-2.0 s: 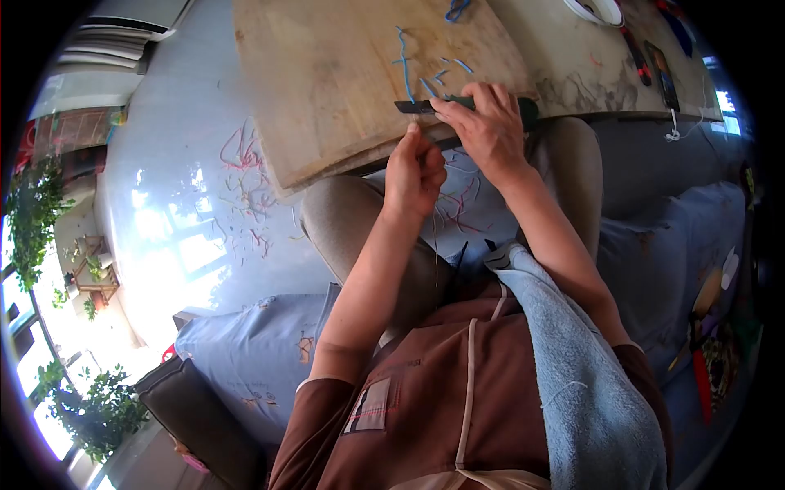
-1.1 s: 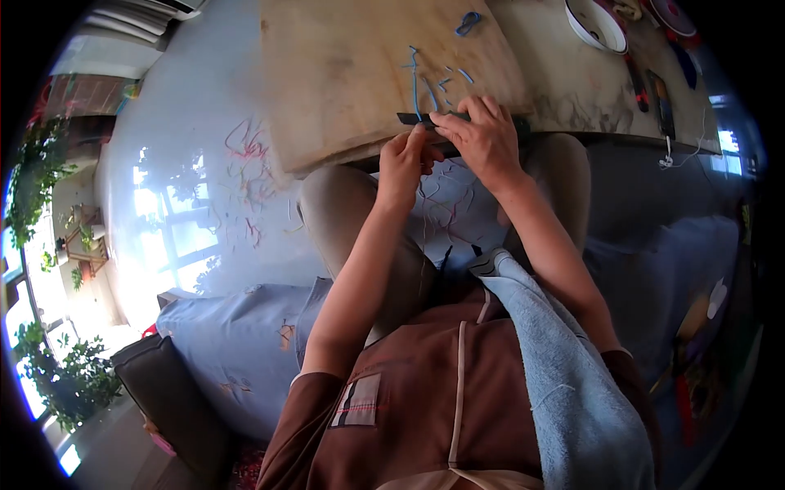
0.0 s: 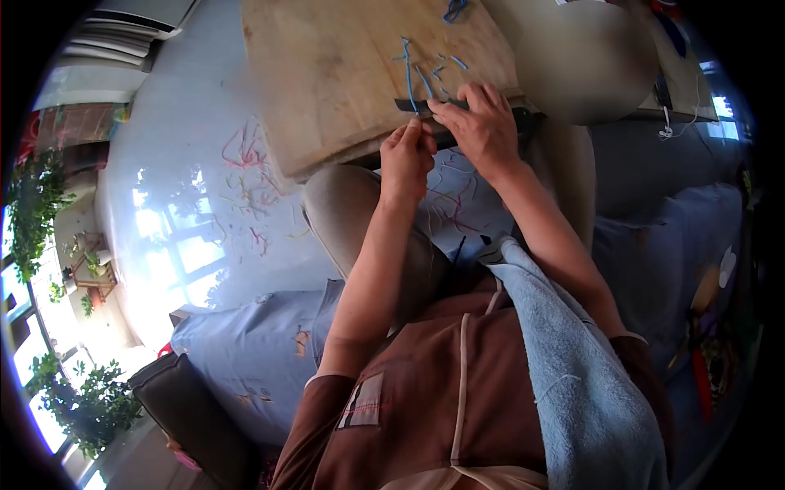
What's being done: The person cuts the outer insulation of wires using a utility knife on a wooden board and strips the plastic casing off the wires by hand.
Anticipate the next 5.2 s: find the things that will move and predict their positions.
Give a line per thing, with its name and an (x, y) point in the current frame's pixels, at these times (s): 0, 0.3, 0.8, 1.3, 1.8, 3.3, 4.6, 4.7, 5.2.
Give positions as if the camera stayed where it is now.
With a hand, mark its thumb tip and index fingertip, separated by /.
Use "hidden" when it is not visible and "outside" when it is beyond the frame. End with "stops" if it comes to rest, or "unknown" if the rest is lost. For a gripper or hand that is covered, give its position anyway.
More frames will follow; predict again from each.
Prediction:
green-handled utility knife: (461, 108) (459, 104) (460, 100) (466, 103) (460, 100) (464, 100) (454, 80) (458, 81) (459, 68)
right hand: (446, 116)/(436, 100) (445, 114)/(435, 98) (445, 107)/(437, 91) (451, 108)/(449, 95) (443, 110)/(438, 98) (443, 105)/(445, 101) (424, 83)/(424, 73) (428, 85)/(427, 75) (434, 67)/(437, 62)

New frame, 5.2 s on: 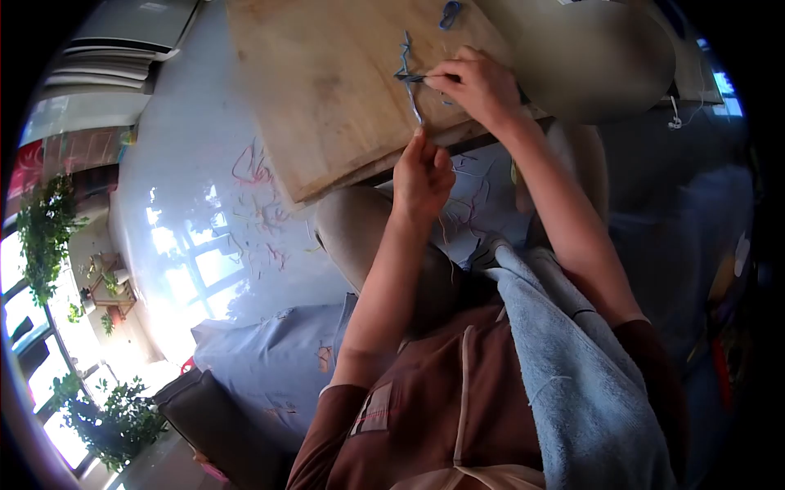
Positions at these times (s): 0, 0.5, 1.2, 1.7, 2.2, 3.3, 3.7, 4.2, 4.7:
green-handled utility knife: (460, 82) (460, 95) (467, 99) (472, 104) (464, 95) (481, 63) (488, 65) stops
blue insulated wire: (421, 124) (422, 133) (428, 123) (432, 123) (431, 121) (437, 120) (383, 90) (333, 253) (524, 365)
left hand: (417, 130)/(421, 157) (421, 135)/(440, 139) (426, 127)/(448, 131) (433, 128)/(450, 142) (433, 127)/(447, 141) (431, 127)/(451, 131) (383, 108)/(407, 100) (407, 290)/(431, 265) (531, 369)/(535, 362)
right hand: (434, 80)/(437, 75) (432, 103)/(430, 93) (441, 105)/(440, 97) (445, 111)/(443, 102) (435, 95)/(434, 84) (459, 63)/(461, 53) (432, 126)/(427, 123) (511, 282)/(474, 289) (603, 362)/(597, 347)

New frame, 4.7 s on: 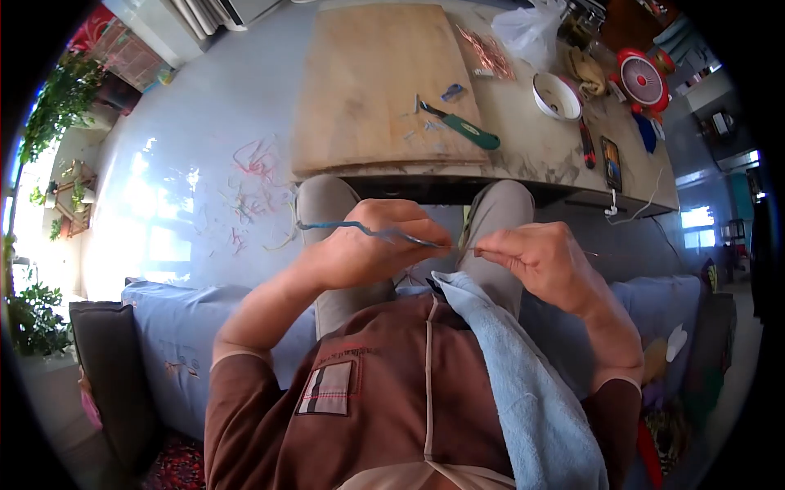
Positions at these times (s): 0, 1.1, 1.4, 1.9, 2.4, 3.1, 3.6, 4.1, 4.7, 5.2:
blue insulated wire: (429, 244) (454, 222) (450, 240) (454, 249) (435, 292) (452, 240) (448, 280) (436, 213) (397, 141) (413, 173)
left hand: (434, 251)/(437, 241) (443, 221)/(446, 218) (450, 250)/(441, 245) (457, 260)/(447, 266) (276, 280)/(272, 309) (436, 245)/(445, 219) (434, 291)/(433, 301) (417, 219)/(428, 214) (343, 142)/(361, 144) (373, 159)/(386, 162)
right hand: (490, 257)/(483, 244) (489, 235)/(489, 227) (463, 226)/(463, 237) (464, 259)/(477, 272) (511, 302)/(516, 323) (468, 251)/(470, 272) (474, 282)/(471, 300) (457, 228)/(457, 225) (422, 164)/(410, 151) (410, 181)/(416, 174)

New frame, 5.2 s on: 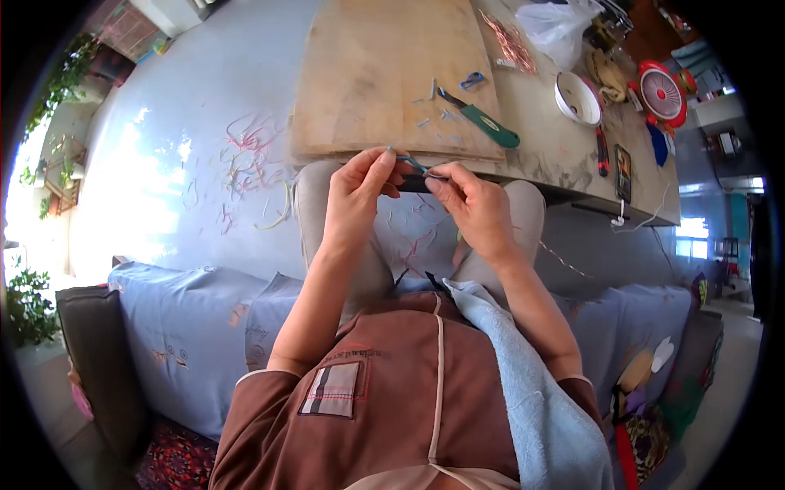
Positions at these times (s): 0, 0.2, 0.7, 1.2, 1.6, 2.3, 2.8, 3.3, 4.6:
blue insulated wire: (435, 175) (440, 184) (466, 229) (477, 234) (473, 270) (467, 288) (492, 251) (489, 213) (387, 171)
left hand: (391, 156)/(405, 159) (411, 174)/(423, 176) (438, 204)/(451, 214) (441, 205)/(457, 193) (426, 262)/(445, 250) (434, 282)/(432, 271) (452, 268)/(482, 253) (452, 202)/(480, 199) (388, 156)/(397, 164)
right hand: (431, 184)/(438, 176) (437, 193)/(443, 185) (459, 233)/(463, 225) (474, 237)/(476, 227) (483, 276)/(481, 268) (474, 300)/(476, 294) (495, 267)/(493, 262) (489, 221)/(477, 239) (409, 135)/(399, 144)

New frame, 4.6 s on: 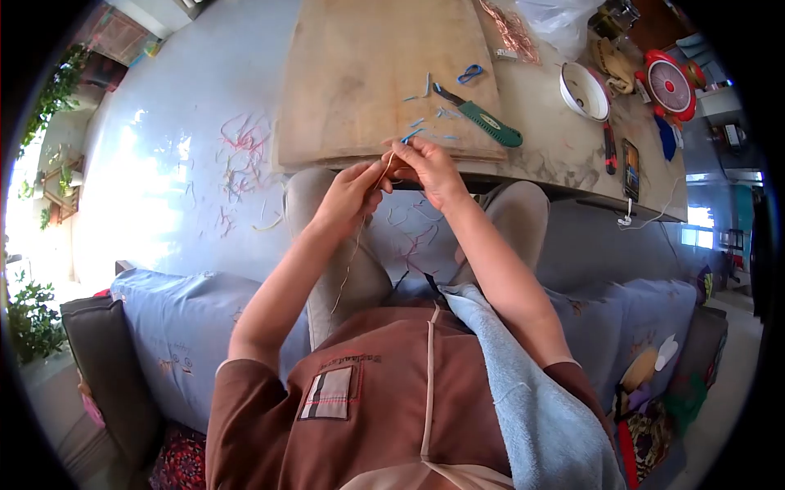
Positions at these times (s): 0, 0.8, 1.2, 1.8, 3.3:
green-handled utility knife: (480, 116) (478, 106) (468, 146) (452, 154) (468, 152)
blue insulated wire: (379, 180) (397, 153) (405, 153) stops
left hand: (379, 164)/(390, 171) (396, 157)/(400, 164) (403, 157)/(409, 167) (406, 154)/(417, 159) (403, 154)/(412, 156)
right hand: (401, 141)/(391, 149) (480, 114)/(477, 96) (467, 160)/(458, 139) (450, 163)/(434, 150) (452, 153)/(450, 142)

